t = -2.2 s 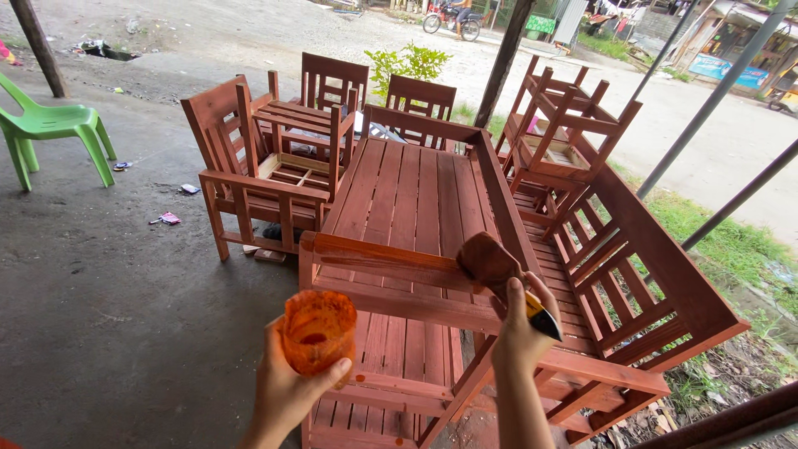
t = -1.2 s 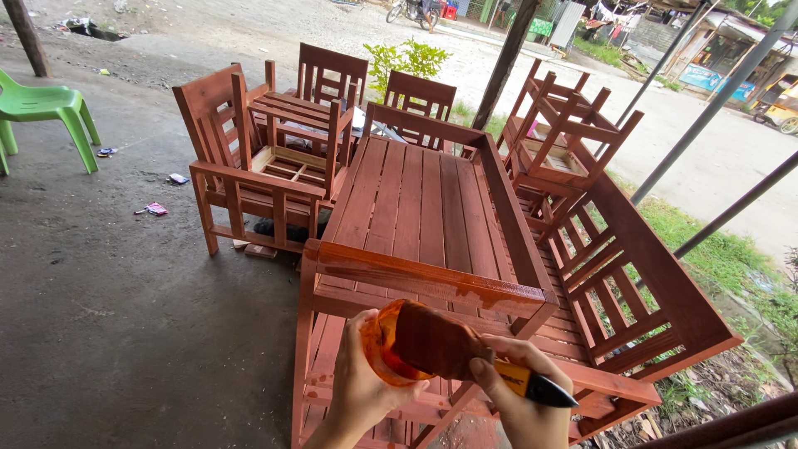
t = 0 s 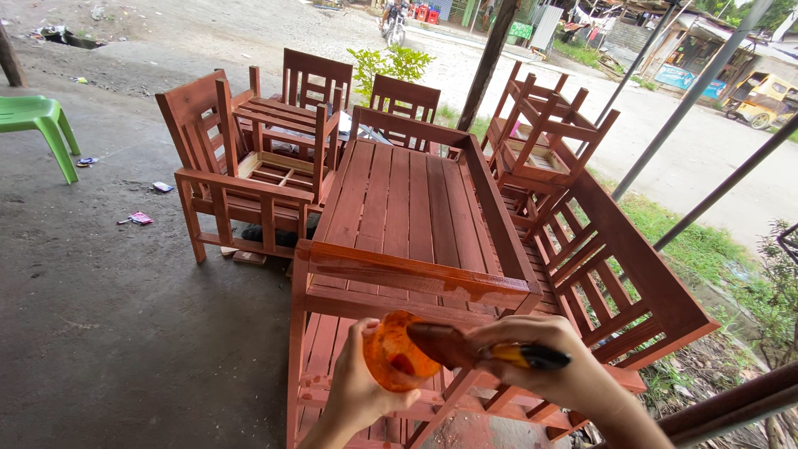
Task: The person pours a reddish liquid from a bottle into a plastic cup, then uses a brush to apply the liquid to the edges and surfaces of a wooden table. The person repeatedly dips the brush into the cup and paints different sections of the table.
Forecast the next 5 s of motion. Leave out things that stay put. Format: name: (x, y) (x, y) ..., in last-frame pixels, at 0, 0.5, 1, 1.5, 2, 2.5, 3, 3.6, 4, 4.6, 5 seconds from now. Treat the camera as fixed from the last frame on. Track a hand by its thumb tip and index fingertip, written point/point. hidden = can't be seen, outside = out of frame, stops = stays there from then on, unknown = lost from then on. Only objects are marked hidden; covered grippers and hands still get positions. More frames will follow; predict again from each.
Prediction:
orange-stained plastic cup: (399, 353) (349, 335) (319, 331) (279, 333) (279, 339) (328, 337) (362, 345) (374, 346) (433, 349) (456, 360) (501, 358)
paintbrush with yellow and black handle: (480, 350) (423, 307) (461, 312) (392, 292) (340, 281) (474, 309) (558, 336) (515, 310) (473, 300) (478, 310) (576, 312)
left hand: (417, 389)/(379, 323) (371, 362)/(328, 318) (343, 357)/(296, 317) (307, 355)/(256, 322) (309, 360)/(255, 322) (352, 364)/(304, 322) (385, 373)/(339, 327) (397, 373)/(352, 330) (452, 383)/(413, 334) (477, 387)/(441, 342) (524, 381)/(489, 340)
right hand: (494, 369)/(476, 339) (418, 320)/(423, 299) (457, 325)/(463, 302) (391, 302)/(395, 282) (333, 291)/(336, 270) (473, 318)/(481, 299) (555, 347)/(562, 329) (509, 322)/(512, 299) (474, 317)/(477, 292) (483, 320)/(477, 301) (583, 326)/(574, 302)

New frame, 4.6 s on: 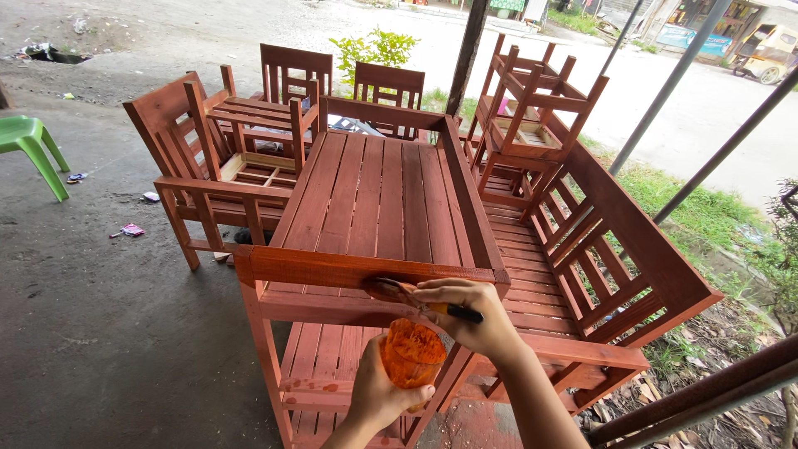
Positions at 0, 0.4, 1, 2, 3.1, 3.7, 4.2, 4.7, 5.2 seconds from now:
orange-stained plastic cup: (413, 355) (460, 351) (478, 350) (472, 375) (503, 342) (460, 223) (390, 197) (338, 173) (353, 156)
paintbrush with yellow and black handle: (421, 302) (530, 297) (548, 310) (523, 327) (555, 238) (539, 222) (564, 272) (543, 282) (526, 267)
left hand: (433, 384)/(397, 337) (483, 375)/(448, 332) (503, 372)/(466, 333) (494, 403)/(450, 356) (528, 379)/(490, 317) (489, 248)/(440, 202) (397, 221)/(372, 171) (333, 193)/(343, 159) (344, 171)/(363, 143)
right hand: (428, 313)/(420, 292) (538, 311)/(527, 286) (548, 326)/(541, 302) (529, 340)/(515, 322) (562, 234)/(560, 230) (539, 215)/(538, 212) (571, 264)/(570, 261) (552, 273)/(559, 275) (539, 252)/(537, 281)

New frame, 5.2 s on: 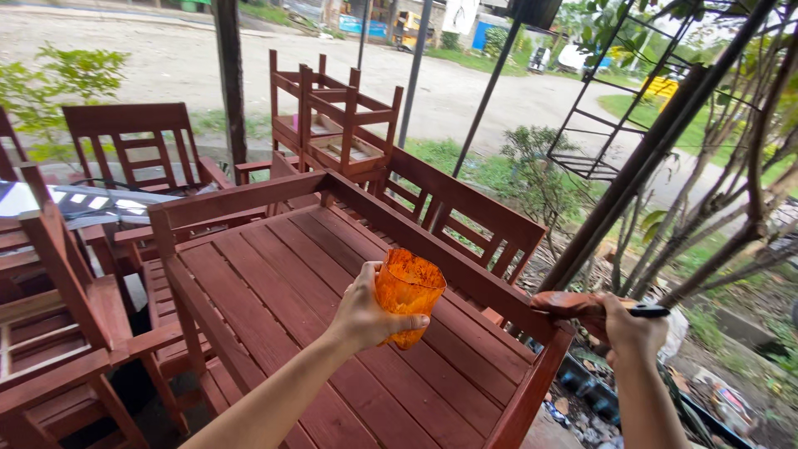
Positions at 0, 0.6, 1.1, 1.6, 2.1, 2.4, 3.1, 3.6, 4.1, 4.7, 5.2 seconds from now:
orange-stained plastic cup: (407, 293) (361, 244) (359, 240) (334, 220) (308, 202) (304, 205) (293, 205) (293, 204) (292, 205) (326, 222) (335, 239)
paintbrush with yellow and black handle: (598, 308) (503, 256) (491, 266) (427, 228) (389, 203) (437, 233) (357, 177) (335, 161) (338, 162) (485, 265) (518, 286)
left hand: (428, 321)/(390, 267) (364, 263)/(356, 226) (363, 257)/(354, 224) (338, 236)/(329, 208) (314, 217)/(302, 191) (309, 219)/(300, 194) (298, 221)/(292, 193) (295, 221)/(289, 198) (294, 223)/(287, 198) (326, 244)/(320, 210) (335, 261)/(330, 223)
right hand: (605, 292)/(617, 316) (507, 246)/(517, 255) (496, 259)/(502, 266) (430, 223)/(437, 225) (390, 197)/(399, 198) (440, 224)/(448, 226) (356, 172)/(362, 174) (332, 157)/(337, 157) (335, 159)/(341, 158) (486, 258)/(492, 261) (517, 277)/(529, 279)

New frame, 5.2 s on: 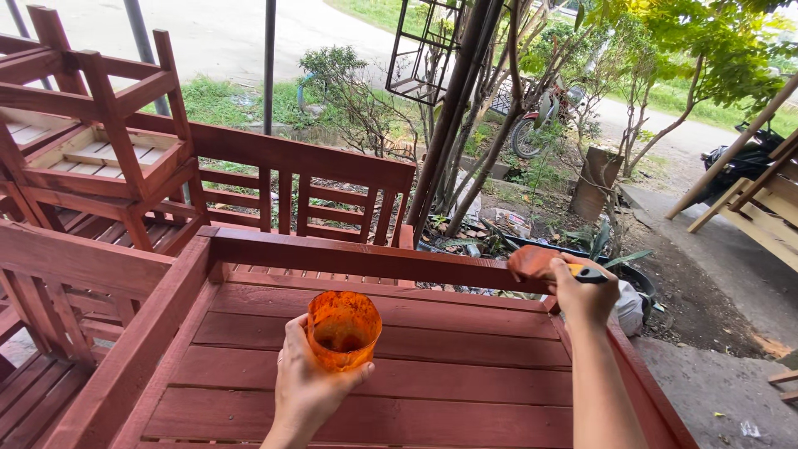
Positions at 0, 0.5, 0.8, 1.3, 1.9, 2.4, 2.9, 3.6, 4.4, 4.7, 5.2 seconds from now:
orange-stained plastic cup: (343, 332) (237, 351) (222, 362) (221, 353) (219, 357) (206, 350) (205, 350) (199, 352) (200, 353) (205, 356) (228, 341)
paintbrush with yellow and black handle: (556, 267) (273, 225) (266, 257) (309, 267) (273, 254) (240, 258) (237, 254) (239, 269) (316, 271) (265, 268) (462, 286)
left hand: (372, 362)/(311, 313) (276, 376)/(203, 330) (255, 391)/(183, 340) (253, 380)/(184, 336) (255, 384)/(181, 339) (245, 377)/(167, 333) (245, 377)/(171, 339) (239, 381)/(172, 340) (241, 382)/(171, 339) (242, 384)/(179, 335) (265, 369)/(201, 330)
right hand: (553, 259)/(559, 255) (266, 218)/(269, 211) (257, 268)/(255, 252) (323, 277)/(297, 271) (270, 263)/(266, 249) (239, 267)/(232, 251) (234, 266)/(230, 252) (237, 279)/(228, 265) (316, 284)/(301, 272) (267, 276)/(259, 263) (440, 293)/(441, 276)

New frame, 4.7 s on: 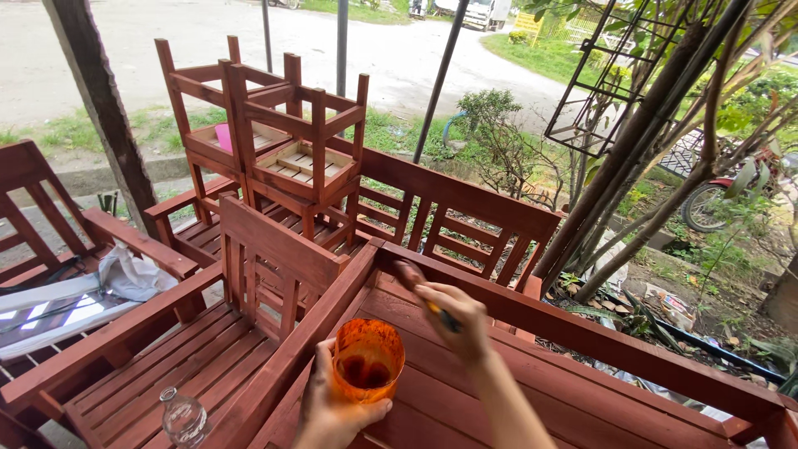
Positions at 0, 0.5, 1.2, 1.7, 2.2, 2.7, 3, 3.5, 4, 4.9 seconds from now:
orange-stained plastic cup: (367, 362) (386, 355) (374, 370) (397, 352) (406, 377) (501, 408) (541, 431) (537, 433) (531, 432) (537, 434)
paintbrush with yellow and black handle: (426, 297) (634, 379) (452, 314) (666, 390) (479, 315) outside outside outside outside (659, 428)
left hand: (390, 400)/(351, 336) (412, 393)/(367, 337) (401, 410)/(361, 341) (421, 391)/(381, 331) (431, 419)/(386, 349) outside/(483, 370) outside/(519, 387) outside/(519, 394) outside/(512, 394) outside/(518, 406)
right hand: (425, 305)/(422, 291) (602, 377)/(606, 358) (450, 329)/(444, 314) (650, 398)/(651, 376) (475, 327)/(474, 313) outside/(785, 446) (731, 437)/(751, 431) outside outside (660, 428)/(670, 418)

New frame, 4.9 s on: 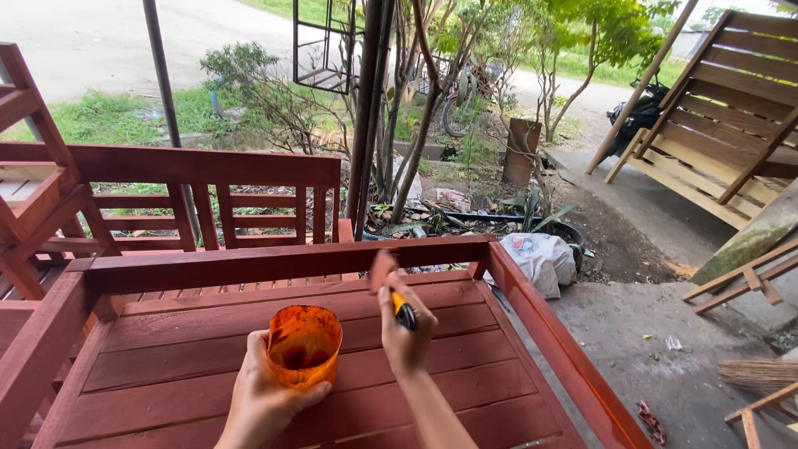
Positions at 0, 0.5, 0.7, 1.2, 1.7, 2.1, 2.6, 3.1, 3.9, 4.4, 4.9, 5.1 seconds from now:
orange-stained plastic cup: (303, 348) (301, 346) (292, 348) (247, 353) (211, 358) (228, 355) (142, 390) (180, 367) (62, 436) (92, 435) (289, 372) (340, 367)
paintbrush with yellow and black handle: (393, 291) (482, 278) (388, 284) (435, 278) (341, 290) (464, 290) (223, 297) (455, 271) (158, 292) (132, 288) (383, 264) (448, 264)
left hand: (330, 379)/(283, 335) (329, 376)/(280, 333) (318, 377)/(267, 334) (282, 375)/(216, 349) (254, 379)/(188, 355) (267, 378)/(202, 351) (195, 409)/(113, 387) (224, 390)/(146, 364) outside/(26, 436) outside/(58, 421) (320, 406)/(265, 350) (368, 407)/(318, 344)
right hand: (393, 290)/(398, 279) (471, 277)/(480, 268) (381, 283)/(388, 271) (430, 277)/(437, 268) (339, 295)/(342, 283) (453, 283)/(461, 274) (227, 306)/(226, 289) (448, 270)/(459, 263) (147, 295)/(152, 278) (126, 298)/(122, 282) (380, 269)/(385, 256) (446, 268)/(456, 257)

